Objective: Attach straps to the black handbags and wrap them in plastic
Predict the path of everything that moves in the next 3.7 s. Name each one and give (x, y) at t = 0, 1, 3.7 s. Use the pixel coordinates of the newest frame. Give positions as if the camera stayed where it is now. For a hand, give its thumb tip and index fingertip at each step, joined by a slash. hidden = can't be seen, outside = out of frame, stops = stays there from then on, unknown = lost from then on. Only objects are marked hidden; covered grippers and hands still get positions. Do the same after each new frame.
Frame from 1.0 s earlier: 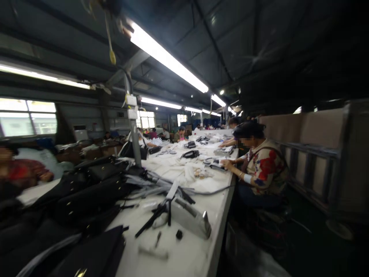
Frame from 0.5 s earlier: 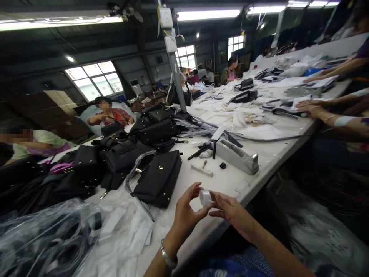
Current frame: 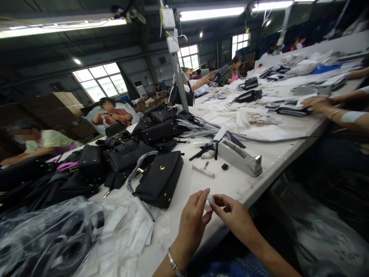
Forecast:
small roll of clear tape: (209, 202) (208, 195) hidden
small black tape dispenser spool: (225, 167) (225, 167) (214, 177)
left hand: (207, 210)/(210, 190) (212, 204)/(206, 184) unknown
right hand: (211, 204)/(210, 198) (213, 198)/(212, 197) (213, 180)/(211, 174)

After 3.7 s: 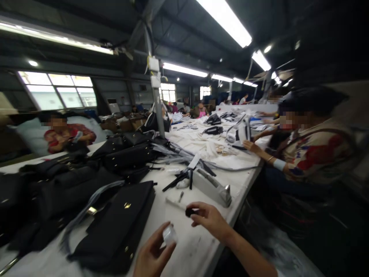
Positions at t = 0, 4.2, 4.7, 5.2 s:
small black tape dispenser spool: (190, 212) hidden hidden (171, 239)

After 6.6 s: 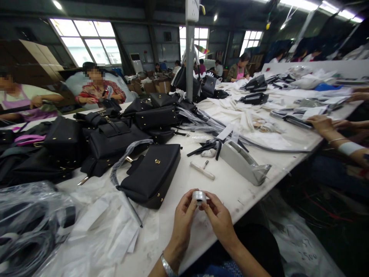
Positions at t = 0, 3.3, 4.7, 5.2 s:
small roll of clear tape: (199, 196) (199, 204) (209, 198) (221, 199)
small black tape dispenser spool: (199, 202) hidden (211, 200) (217, 197)
left hand: (196, 199)/(196, 191) (200, 200)/(198, 201) (197, 198)/(196, 190) (202, 197)/(199, 186)
right hand: (203, 202)/(201, 193) (201, 204)/(205, 207) (214, 197)/(211, 194) (223, 197)/(217, 193)

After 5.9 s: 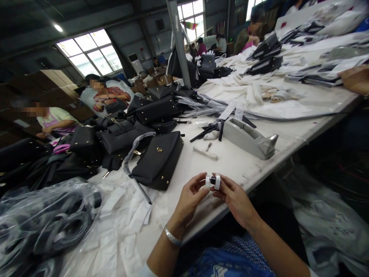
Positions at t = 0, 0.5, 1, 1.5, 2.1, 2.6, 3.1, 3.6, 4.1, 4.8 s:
small roll of clear tape: (217, 182) (210, 178) (210, 182) (207, 183) (208, 183) (208, 184) (210, 189) (208, 189) (207, 184) (206, 186)
small black tape dispenser spool: (213, 181) (212, 177) (206, 184) (204, 183) (206, 184) (206, 185) (207, 189) (212, 189) (205, 185) (207, 190)
left hand: (210, 188)/(206, 175) (205, 187)/(202, 176) (201, 186)/(201, 176) (201, 185)/(200, 175) (204, 188)/(201, 176) (206, 191)/(202, 178) (211, 196)/(206, 181) (211, 195)/(208, 180) (208, 193)/(203, 178) (203, 188)/(203, 182)
right hand: (218, 180)/(214, 176) (215, 178)/(213, 170) (213, 188)/(210, 179) (210, 189)/(209, 181) (211, 187)/(208, 179) (210, 190)/(207, 174) (213, 196)/(209, 178) (211, 195)/(208, 177) (211, 188)/(209, 174) (210, 190)/(207, 181)

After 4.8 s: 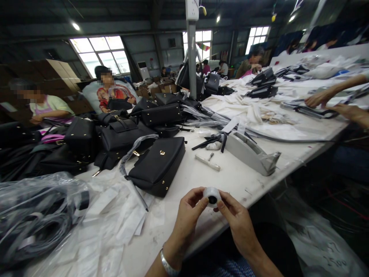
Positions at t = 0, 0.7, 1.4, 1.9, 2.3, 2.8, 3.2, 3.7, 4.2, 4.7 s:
small roll of clear tape: (212, 195) (208, 193) (216, 202) (212, 214) (207, 228) (204, 235) (207, 233) (212, 224) (211, 230) (211, 231)
small black tape dispenser spool: (212, 200) (203, 192) hidden hidden hidden hidden (201, 237) (212, 221) (212, 224) (211, 226)
left hand: (209, 197)/(209, 192) (202, 189)/(207, 190) (218, 211)/(214, 192) (217, 228)/(210, 203) (209, 240)/(205, 216) (203, 247)/(200, 222) (208, 249)/(203, 220) (208, 231)/(206, 217) (209, 231)/(205, 225) (206, 229)/(204, 226)
right hand: (217, 200)/(212, 190) (210, 202)/(210, 183) (220, 210)/(216, 191) (216, 221)/(210, 204) (212, 233)/(206, 215) (208, 241)/(202, 220) (211, 241)/(206, 219) (213, 233)/(210, 214) (215, 233)/(209, 219) (215, 236)/(208, 221)

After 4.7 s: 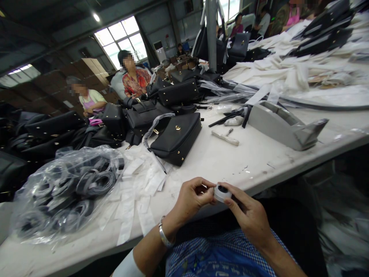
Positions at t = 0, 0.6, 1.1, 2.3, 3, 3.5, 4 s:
small roll of clear tape: (222, 193) (223, 191) (228, 189) (224, 195) (228, 184) (293, 131) (322, 95)
small black tape dispenser spool: (223, 189) (225, 188) (230, 184) (225, 190) (229, 182) (274, 137) (317, 94)
left hand: (216, 190)/(216, 189) (217, 186)/(216, 189) (218, 180)/(219, 179) (221, 198)/(219, 186) (224, 180)/(224, 177) (290, 119)/(289, 124) (317, 133)/(322, 127)
right hand: (226, 198)/(220, 186) (227, 197)/(222, 184) (233, 191)/(226, 181) (228, 198)/(222, 188) (231, 190)/(228, 174) (292, 141)/(289, 124) (322, 100)/(319, 88)

